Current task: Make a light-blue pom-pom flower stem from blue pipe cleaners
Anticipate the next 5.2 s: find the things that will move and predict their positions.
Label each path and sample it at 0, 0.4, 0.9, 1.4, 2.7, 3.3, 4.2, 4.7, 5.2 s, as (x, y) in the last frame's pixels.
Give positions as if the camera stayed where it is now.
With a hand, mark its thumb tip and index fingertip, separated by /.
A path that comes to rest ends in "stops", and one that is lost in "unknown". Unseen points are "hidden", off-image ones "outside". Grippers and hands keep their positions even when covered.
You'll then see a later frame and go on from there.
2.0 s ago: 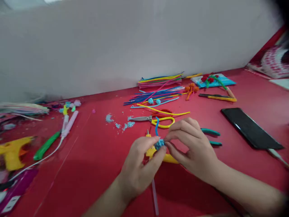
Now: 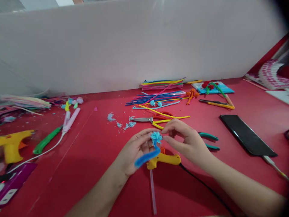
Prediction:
light-blue pom-pom flower with blue pipe-cleaner stem: (156, 139) (159, 142) (160, 141) (160, 141) (161, 146) (161, 147) (160, 147) (161, 147) (160, 141)
left hand: (153, 134)/(156, 131) (156, 137)/(158, 135) (159, 142)/(162, 134) (158, 141)/(162, 136) (161, 142)/(164, 140) (160, 141)/(163, 141) (160, 142)/(163, 140) (160, 142)/(162, 140) (158, 138)/(160, 135)
right hand: (165, 137)/(163, 135) (165, 140)/(164, 139) (165, 138)/(167, 141) (166, 137)/(167, 139) (167, 144)/(164, 142) (166, 141)/(164, 143) (166, 142)/(164, 144) (167, 142)/(162, 141) (167, 139)/(167, 139)

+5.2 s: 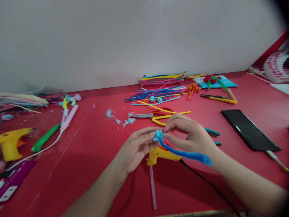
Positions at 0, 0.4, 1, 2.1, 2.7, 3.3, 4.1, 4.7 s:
light-blue pom-pom flower with blue pipe-cleaner stem: (159, 137) (160, 136) (160, 137) (160, 136) (160, 137) (160, 137) (159, 143) (158, 142)
left hand: (157, 134)/(160, 131) (157, 135)/(161, 130) (158, 136)/(161, 130) (158, 136)/(162, 132) (158, 136)/(162, 132) (158, 136)/(162, 132) (159, 136)/(161, 138) (160, 137)/(161, 138)
right hand: (167, 135)/(166, 135) (168, 136)/(167, 135) (167, 137)/(169, 137) (168, 136)/(170, 137) (167, 136)/(169, 137) (167, 137)/(169, 137) (166, 142)/(163, 141) (165, 141)/(164, 140)

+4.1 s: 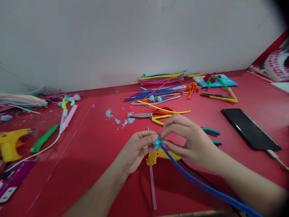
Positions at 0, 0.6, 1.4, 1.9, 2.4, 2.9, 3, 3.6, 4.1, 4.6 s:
light-blue pom-pom flower with blue pipe-cleaner stem: (158, 143) (158, 142) (155, 136) (156, 136) (158, 140) (157, 140) (157, 140) (156, 133) (157, 131) (158, 132)
left hand: (159, 136)/(161, 138) (159, 137)/(161, 138) (153, 132)/(155, 130) (154, 132)/(156, 130) (157, 134)/(160, 134) (158, 136)/(160, 135) (158, 136)/(160, 135) (154, 133)/(155, 129) (156, 136)/(152, 126) (156, 136)/(156, 128)
right hand: (166, 142)/(162, 141) (165, 141)/(163, 140) (171, 128)/(181, 138) (168, 130)/(171, 139) (165, 137)/(160, 135) (165, 138)/(161, 137) (165, 138)/(161, 138) (177, 126)/(169, 125) (167, 132)/(165, 130) (166, 132)/(168, 133)

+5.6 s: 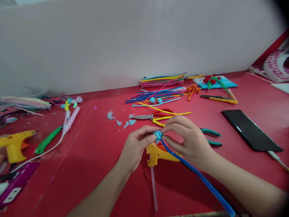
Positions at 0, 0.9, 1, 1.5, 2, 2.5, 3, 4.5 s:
right hand: (166, 136)/(162, 134) (164, 138)/(160, 133) (163, 140)/(159, 135) (163, 141)/(159, 138) (164, 139)/(162, 133) (164, 135)/(163, 136) (166, 136)/(165, 139) (165, 137)/(165, 141)

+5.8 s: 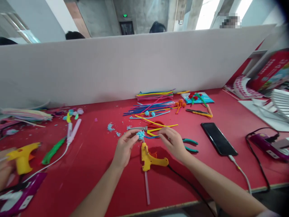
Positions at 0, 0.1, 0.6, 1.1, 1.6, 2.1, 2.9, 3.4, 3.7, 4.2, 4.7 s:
light-blue pom-pom flower with blue pipe-cleaner stem: (141, 135) (134, 134) (130, 137) (134, 138) (142, 144) (141, 149) (150, 154) (150, 152) (151, 153) (146, 153) (145, 153)
teal-handled needle-nose pliers: (186, 143) (186, 143) (186, 143) (179, 142) (178, 140) (176, 143) (165, 141) (164, 140) (165, 141) (169, 154) (173, 161)
left hand: (138, 136)/(140, 132) (132, 135)/(133, 130) (128, 142)/(126, 130) (132, 142)/(131, 136) (144, 150)/(141, 142) (141, 154)/(140, 146) (153, 160)/(148, 148) (151, 159)/(150, 149) (149, 157)/(151, 149) (149, 157)/(146, 149) (149, 157)/(145, 150)
right hand: (160, 135)/(157, 136) (161, 133)/(162, 140) (158, 165)/(154, 160) (185, 150)/(178, 140) (183, 140)/(181, 147) (181, 154)/(175, 157) (160, 155)/(155, 150) (160, 154)/(155, 150) (161, 154)/(155, 151) (169, 165)/(166, 163) (174, 171)/(176, 176)

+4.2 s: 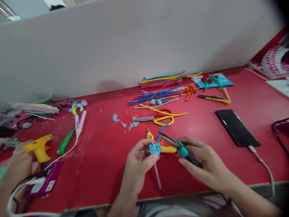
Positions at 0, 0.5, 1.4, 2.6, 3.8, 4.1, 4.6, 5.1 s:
teal-handled needle-nose pliers: (182, 150) (187, 157) stops
right hand: (182, 160)/(178, 158) (188, 167)/(189, 171) (190, 165)/(192, 171) (192, 163)/(192, 165) (189, 165)/(191, 169) (189, 165)/(192, 172) (191, 166)/(192, 170) (190, 162)/(193, 170)

